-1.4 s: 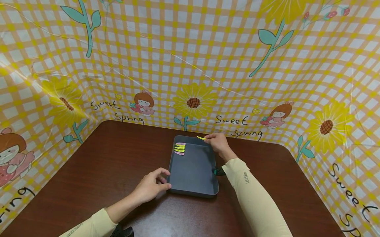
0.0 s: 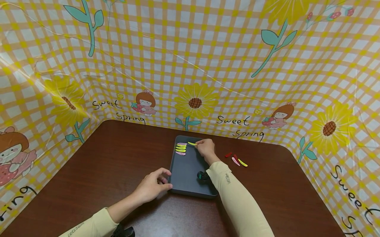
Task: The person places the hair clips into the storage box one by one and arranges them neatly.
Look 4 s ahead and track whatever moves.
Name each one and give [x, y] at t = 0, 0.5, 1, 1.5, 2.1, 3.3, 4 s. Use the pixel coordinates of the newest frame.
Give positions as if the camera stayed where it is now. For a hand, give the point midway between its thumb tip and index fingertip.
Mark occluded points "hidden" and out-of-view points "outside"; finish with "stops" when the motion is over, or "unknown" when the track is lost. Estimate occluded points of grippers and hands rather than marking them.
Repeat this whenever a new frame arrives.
right hand: [205, 145] [205, 146] [205, 146] [205, 146] [206, 145] [226, 145] [244, 150]

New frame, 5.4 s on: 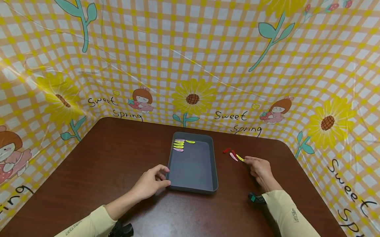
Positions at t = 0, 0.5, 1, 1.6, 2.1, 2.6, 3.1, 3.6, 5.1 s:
yellow snap hair clip: [240, 158] [240, 158] [241, 158] [240, 158] [240, 158] [241, 159] [240, 156] [238, 152] [222, 140]
right hand: [253, 158] [252, 159] [252, 160] [252, 160] [252, 161] [252, 160] [253, 158] [251, 153] [235, 140]

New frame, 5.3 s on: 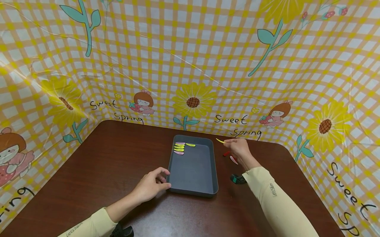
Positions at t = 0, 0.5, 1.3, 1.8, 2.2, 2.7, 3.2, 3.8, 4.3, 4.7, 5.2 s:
yellow snap hair clip: [220, 141] [214, 138] [203, 137] [196, 138] [192, 139] [190, 142] [190, 146] stops
right hand: [233, 142] [227, 139] [216, 137] [209, 139] [205, 140] [202, 143] [203, 146] stops

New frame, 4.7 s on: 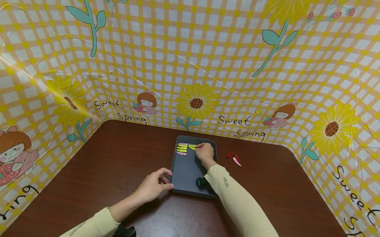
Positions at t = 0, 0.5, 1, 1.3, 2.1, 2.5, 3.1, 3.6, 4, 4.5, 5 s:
right hand: [206, 148] [206, 148] [207, 149] [207, 148] [219, 144] [229, 143] [238, 141] [242, 144] [243, 148] [245, 151] [244, 152]

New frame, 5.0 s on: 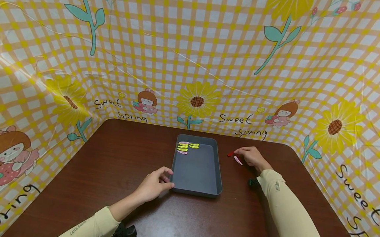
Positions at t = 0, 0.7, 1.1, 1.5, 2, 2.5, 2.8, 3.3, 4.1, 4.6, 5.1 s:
red snap hair clip: [237, 155] [239, 157] [240, 159] [240, 159] [240, 159] [239, 158] [240, 157] [240, 156] [236, 151] [232, 146] [226, 143]
right hand: [246, 151] [249, 153] [251, 156] [251, 157] [251, 158] [252, 157] [252, 157] [252, 157] [248, 151] [245, 147] [242, 143]

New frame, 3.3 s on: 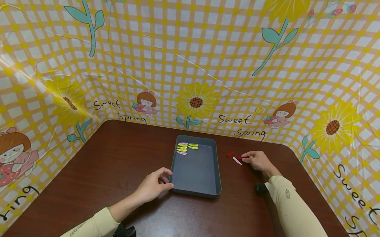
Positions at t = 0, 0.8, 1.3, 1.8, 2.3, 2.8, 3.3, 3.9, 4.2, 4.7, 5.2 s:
red snap hair clip: [239, 157] [235, 151] [231, 147] [225, 144] [220, 141] [214, 140] [208, 140] [201, 141] [197, 142] [193, 144] [192, 146]
right hand: [251, 157] [247, 151] [244, 147] [240, 143] [233, 142] [227, 140] [220, 140] [214, 141] [210, 143] [206, 146] [206, 147]

